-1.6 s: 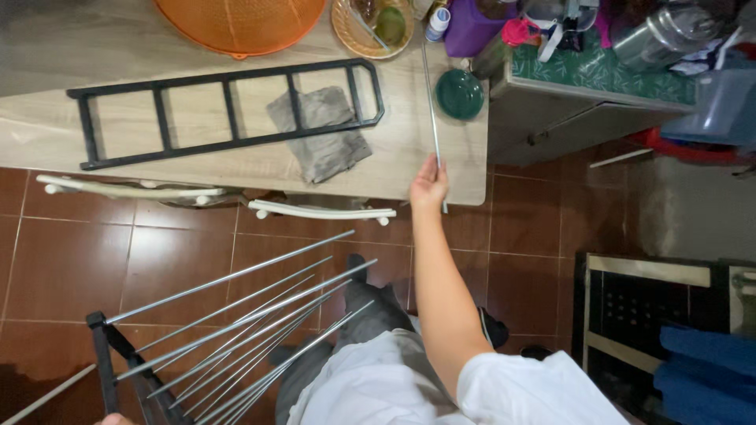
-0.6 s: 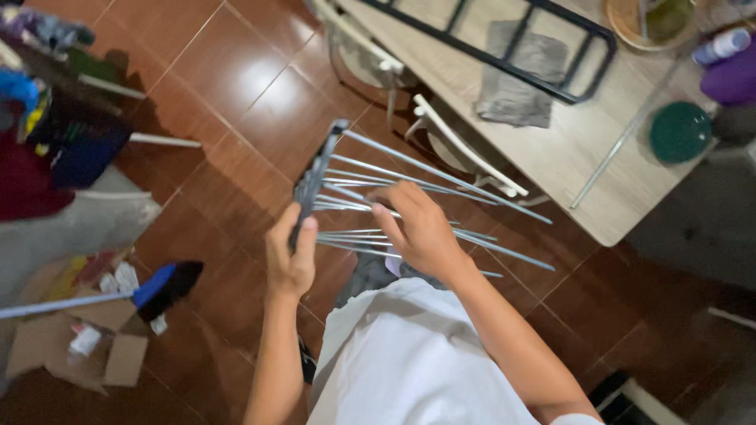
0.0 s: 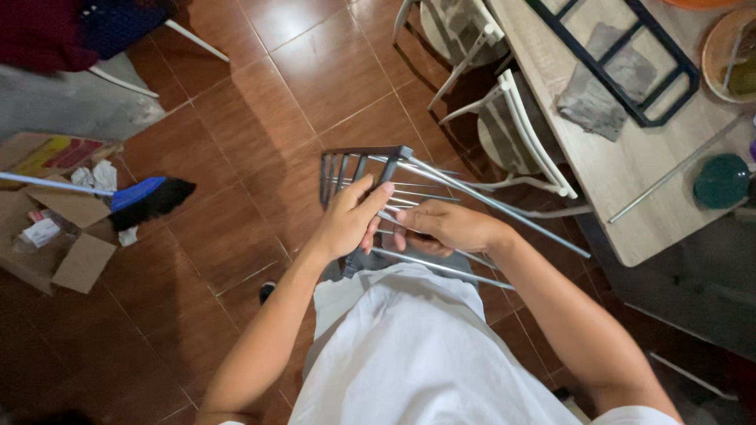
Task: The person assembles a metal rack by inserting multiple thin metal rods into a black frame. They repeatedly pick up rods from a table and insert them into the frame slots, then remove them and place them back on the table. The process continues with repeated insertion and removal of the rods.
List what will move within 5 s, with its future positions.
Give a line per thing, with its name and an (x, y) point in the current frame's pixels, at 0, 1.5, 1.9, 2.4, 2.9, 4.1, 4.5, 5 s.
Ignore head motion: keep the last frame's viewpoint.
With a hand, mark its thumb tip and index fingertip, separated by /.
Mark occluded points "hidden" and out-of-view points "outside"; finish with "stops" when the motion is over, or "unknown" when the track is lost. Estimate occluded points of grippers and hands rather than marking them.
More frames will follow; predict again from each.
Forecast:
black ladder-shaped rack frame with rods: (354, 195) (334, 288) (320, 293) (337, 263) (278, 258) hidden (373, 161) (400, 183)
thin silver metal rod: (443, 242) (471, 348) (496, 284) (463, 317) (550, 236) (650, 140) (648, 134) (681, 177)
thin silver metal rod: (499, 207) (498, 293) (465, 245) (493, 291) (427, 174) hidden (469, 125) (511, 143)
left hand: (391, 186)/(385, 203) (368, 342)/(379, 361) (330, 301)/(349, 319) (359, 305)/(371, 325) (254, 248)/(282, 271) unknown
right hand: (399, 215)/(405, 250) (404, 356)/(454, 365) (373, 326)/(412, 321) (393, 338)/(407, 340) (547, 248)/(535, 249) (623, 171)/(640, 154) (614, 161)/(645, 142) (639, 146)/(652, 130)

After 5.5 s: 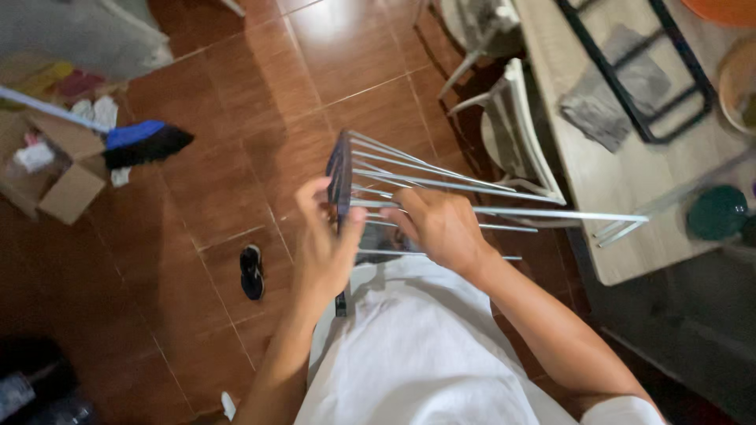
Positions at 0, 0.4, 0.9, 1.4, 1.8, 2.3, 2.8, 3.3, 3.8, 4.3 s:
black ladder-shaped rack frame with rods: (340, 195) (309, 190) (307, 165) (285, 166) (286, 163) (305, 142) (306, 158) (269, 140) (307, 174) (382, 114)
thin silver metal rod: (496, 211) (466, 241) (430, 316) (432, 242) (405, 262) (406, 257) (414, 296) (478, 236) (627, 186) (705, 165)
left hand: (354, 209)/(335, 193) (335, 215)/(341, 218) (335, 254)/(327, 251) (303, 182)/(308, 189) (306, 198)/(307, 206) (316, 184)/(321, 190) (311, 177)/(317, 190) (284, 150)/(284, 167) (328, 115)/(321, 113) (372, 82)/(363, 78)
right hand: (384, 215)/(408, 212) (365, 236)/(390, 237) (359, 261)/(388, 287) (327, 217)/(354, 219) (332, 233)/(369, 257) (343, 224)/(359, 238) (356, 230)/(372, 255) (485, 222)/(480, 229) (690, 291)/(652, 262) (621, 192)/(632, 181)

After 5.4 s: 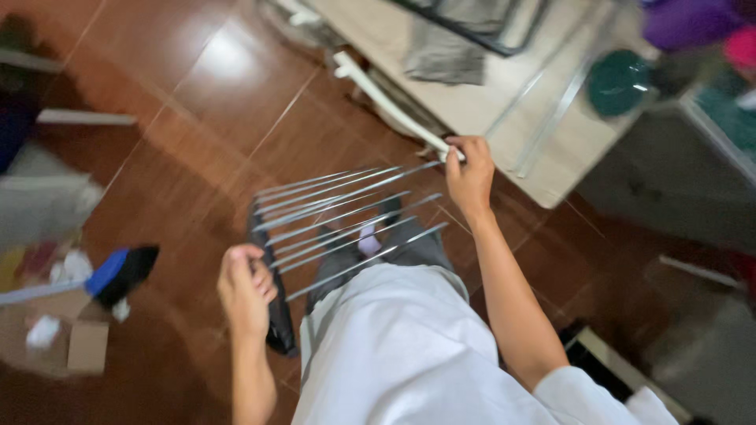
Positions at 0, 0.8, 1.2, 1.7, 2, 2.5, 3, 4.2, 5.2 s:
black ladder-shaped rack frame with rods: (267, 272) (250, 332) (256, 362) (212, 379) (207, 394) (240, 389) (206, 390) (225, 392) (187, 401)
thin silver metal rod: hidden (407, 249) (428, 264) (397, 269) (424, 275) (476, 313) (434, 240) (447, 290) (433, 263)
left hand: (237, 251)/(257, 257) (245, 397)/(246, 362) (277, 361)/(287, 358) (238, 392)/(253, 385) (266, 419)/(273, 418) outside (260, 401)/(265, 406) outside (221, 422)/outside
right hand: (452, 149)/(449, 140) (279, 339)/(289, 331) (284, 395)/(289, 384) outside/(271, 413) outside/(297, 417) outside (298, 408)/(319, 390) outside/(342, 423) outside/(311, 395)

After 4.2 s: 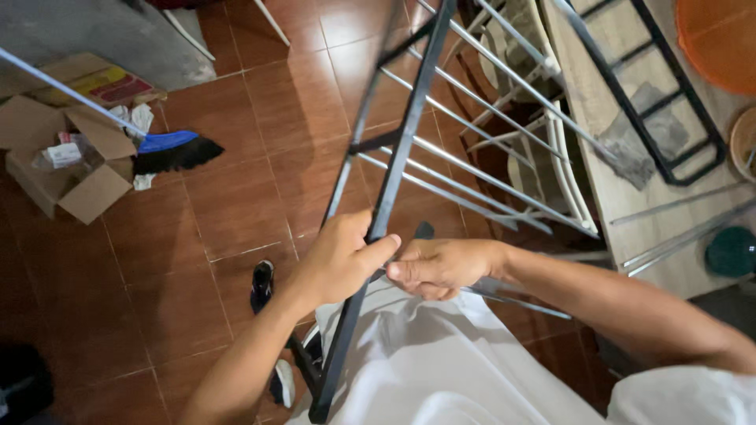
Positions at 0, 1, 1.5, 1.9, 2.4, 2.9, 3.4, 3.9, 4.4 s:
black ladder-shaped rack frame with rods: (372, 177) (320, 170) (189, 144) (277, 97) (381, 68) (449, 43) (481, 57) (378, 173) (329, 225)
thin silver metal rod: (496, 283) (509, 242) (551, 214) (672, 236) (704, 199) (722, 190) (675, 216) stops
thin silver metal rod: hidden hidden hidden hidden hidden hidden hidden (539, 216) (483, 226)
left hand: (391, 242)/(376, 250) (331, 210)/(323, 222) (216, 157)/(212, 172) (295, 128)/(284, 141) (381, 116)/(369, 133) (437, 121)/(428, 131) (481, 137)/(473, 146) (390, 172)/(386, 188) (331, 215)/(341, 218)
right hand: (390, 265)/(425, 284) (418, 242)/(412, 244) (592, 187)/(589, 188) (731, 307)/(732, 310) (658, 233)/(660, 230) (667, 206)/(666, 211) (697, 163)/(694, 163) (425, 245)/(424, 216) (382, 246)/(373, 230)

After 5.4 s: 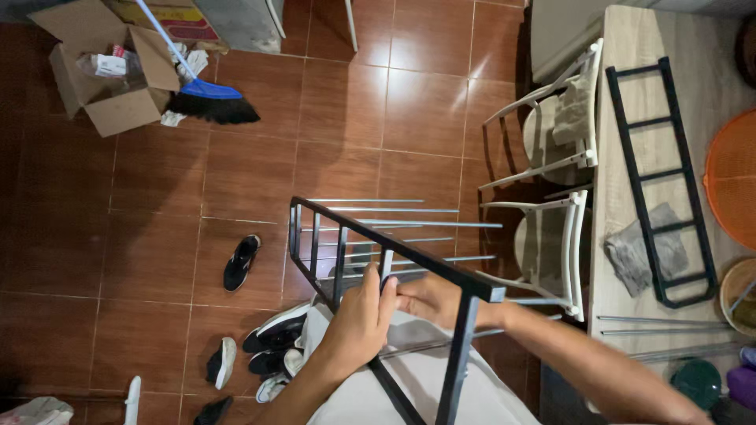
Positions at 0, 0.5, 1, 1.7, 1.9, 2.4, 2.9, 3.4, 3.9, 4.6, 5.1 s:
black ladder-shaped rack frame with rods: (378, 277) (380, 270) (324, 197) (391, 86) (454, 100) (476, 128) (492, 144) (487, 168) (475, 182) (442, 176) (463, 199)
thin silver metal rod: (484, 301) (506, 264) (535, 288) (638, 316) (674, 311) (691, 305) (677, 317) stops
thin silver metal rod: hidden hidden hidden hidden (549, 188) (553, 216) (564, 239) (611, 268) (573, 286) (521, 292) (484, 335)
left hand: (393, 286)/(383, 272) (392, 253)/(384, 257) (326, 184)/(336, 185) (397, 106)/(400, 116) (459, 115)/(461, 123) (473, 136)/(483, 151) (492, 161)/(497, 169) (473, 171)/(480, 180) (489, 224)/(455, 225) (453, 203)/(437, 200) (470, 267)/(442, 235)
right hand: (399, 308)/(405, 312) (396, 275)/(414, 271) (509, 221)/(491, 232) (664, 367)/(663, 368) (619, 355)/(624, 349) (637, 312)/(643, 313) (678, 295)/(680, 297) (509, 269)/(527, 265) (480, 247)/(489, 248) (440, 238)/(455, 246) (450, 253)/(459, 283)

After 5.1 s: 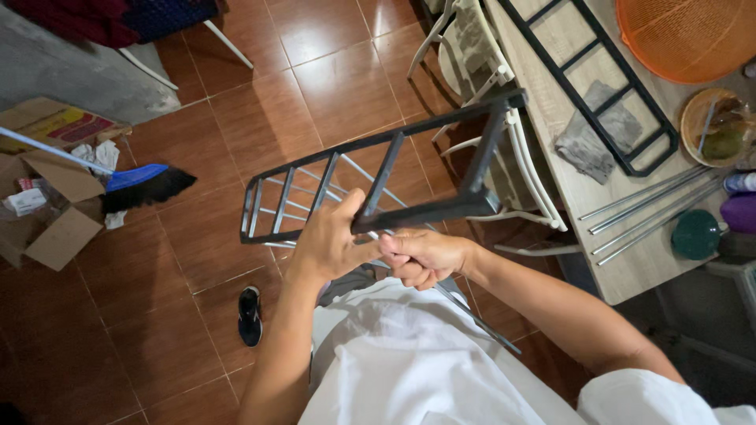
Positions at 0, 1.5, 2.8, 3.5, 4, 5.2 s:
black ladder-shaped rack frame with rods: (360, 183) (361, 151) (429, 44) (507, 31) (501, 66) (377, 195)
thin silver metal rod: (449, 295) (451, 259) (685, 185) (679, 159) (674, 202) (674, 202)
left hand: (392, 246)/(361, 225) (373, 186)/(342, 183) (434, 109)/(405, 123) (510, 119)/(478, 129) (497, 130)/(482, 144) (402, 224)/(392, 230)
right hand: (386, 233)/(408, 256) (365, 219)/(376, 227) (642, 242)/(644, 242) (618, 189)/(627, 194) (576, 163)/(575, 163) (403, 244)/(399, 237)

